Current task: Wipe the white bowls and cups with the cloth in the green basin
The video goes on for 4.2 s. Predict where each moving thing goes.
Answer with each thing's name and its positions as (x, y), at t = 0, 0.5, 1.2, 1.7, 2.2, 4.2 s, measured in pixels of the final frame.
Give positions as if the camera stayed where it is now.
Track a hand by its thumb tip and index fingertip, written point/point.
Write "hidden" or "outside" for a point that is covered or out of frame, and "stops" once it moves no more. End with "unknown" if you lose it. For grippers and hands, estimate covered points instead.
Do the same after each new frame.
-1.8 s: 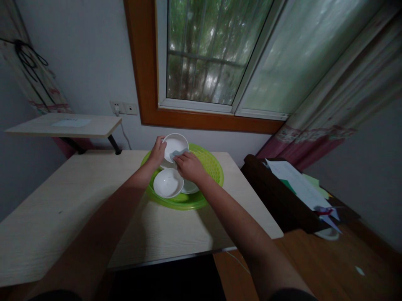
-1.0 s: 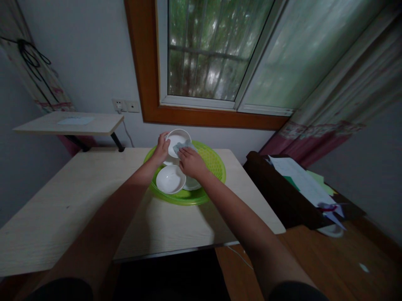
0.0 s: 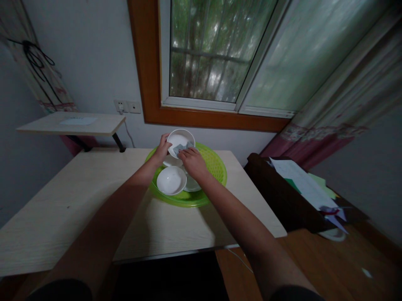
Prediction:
small grey-blue cloth: (182, 148) (185, 148) (181, 149) (177, 154) (183, 147) (176, 152)
right hand: (182, 159)/(178, 155) (182, 160)/(180, 157) (182, 162)/(176, 156) (176, 163)/(169, 154) (183, 161)/(179, 154) (179, 162)/(173, 156)

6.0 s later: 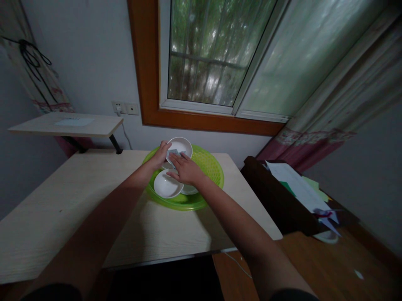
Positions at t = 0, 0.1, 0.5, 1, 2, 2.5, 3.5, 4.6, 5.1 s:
small grey-blue cloth: (175, 155) (175, 155) (177, 152) (179, 152) (176, 152) (178, 154) (195, 149) (190, 165) (192, 155)
right hand: (167, 174)/(168, 157) (168, 173)/(169, 156) (171, 168)/(175, 157) (169, 172)/(170, 156) (167, 172)/(168, 158) (172, 166)/(178, 157) (199, 151)/(197, 149) (185, 164)/(185, 150) (184, 163)/(187, 148)

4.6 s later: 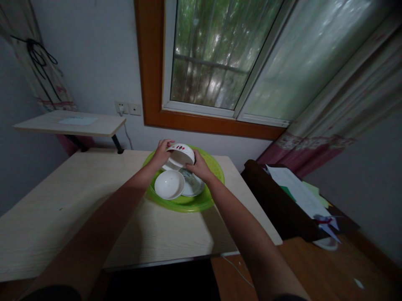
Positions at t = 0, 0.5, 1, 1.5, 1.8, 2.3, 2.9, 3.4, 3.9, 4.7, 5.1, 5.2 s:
small grey-blue cloth: (192, 167) (194, 157) (190, 156) (192, 156) (200, 152) (198, 148) (185, 148) (186, 149) (185, 150) (185, 151) (194, 154) (193, 152)
left hand: (172, 152)/(174, 143) (173, 152)/(172, 149) (173, 142)/(175, 146) (174, 147)/(169, 137) (177, 152)/(171, 139) (178, 154)/(178, 149) (178, 153)/(180, 149) (177, 151)/(178, 148) (178, 155)/(177, 152) stops
right hand: (186, 165)/(187, 151) (185, 165)/(189, 150) (187, 163)/(187, 149) (192, 162)/(189, 148) (197, 156)/(206, 142) (197, 151)/(195, 144) (187, 159)/(178, 152) (191, 157)/(184, 146) (186, 162)/(176, 153) (185, 162)/(176, 152) (196, 153)/(192, 146) (195, 153)/(191, 145)

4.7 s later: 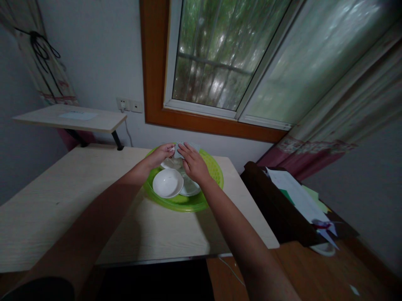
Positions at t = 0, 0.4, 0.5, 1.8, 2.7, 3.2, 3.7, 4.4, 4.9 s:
small grey-blue cloth: (185, 150) (194, 154) (193, 151) (185, 150) (199, 153) (199, 151) (185, 148) (193, 147) (193, 146)
left hand: (177, 153)/(176, 150) (176, 152)/(175, 150) (177, 152)/(176, 150) (175, 152)/(176, 148) (180, 154)/(181, 143) (181, 160)/(176, 145) stops
right hand: (184, 161)/(175, 151) (196, 152)/(193, 145) (195, 153)/(192, 144) (181, 161)/(180, 145) (187, 156)/(195, 145) (188, 153)/(198, 142) (186, 158)/(179, 148) (194, 153)/(191, 144) (194, 151)/(191, 144)

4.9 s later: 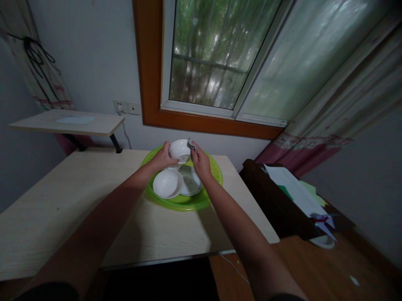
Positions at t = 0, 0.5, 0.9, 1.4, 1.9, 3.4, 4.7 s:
small grey-blue cloth: (191, 146) (185, 148) (185, 147) (196, 153) (196, 153) (182, 149) (191, 150)
right hand: (192, 151)/(189, 144) (187, 155)/(184, 145) (185, 154)/(184, 143) (184, 154)/(189, 147) (185, 157)/(192, 145) (179, 160)/(174, 149) (188, 153)/(189, 143)

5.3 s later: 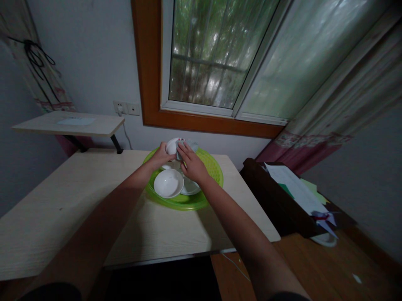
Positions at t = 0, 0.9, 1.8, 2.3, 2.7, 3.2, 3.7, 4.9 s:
small grey-blue cloth: (187, 148) (187, 147) (196, 153) (196, 150) (193, 150) (184, 149) (189, 148) (184, 147)
right hand: (181, 163)/(175, 148) (184, 164)/(176, 148) (185, 159)/(192, 143) (187, 156)/(196, 141) (193, 157)/(191, 144) (185, 158)/(176, 148) (192, 156)/(187, 143) (189, 157)/(182, 145)

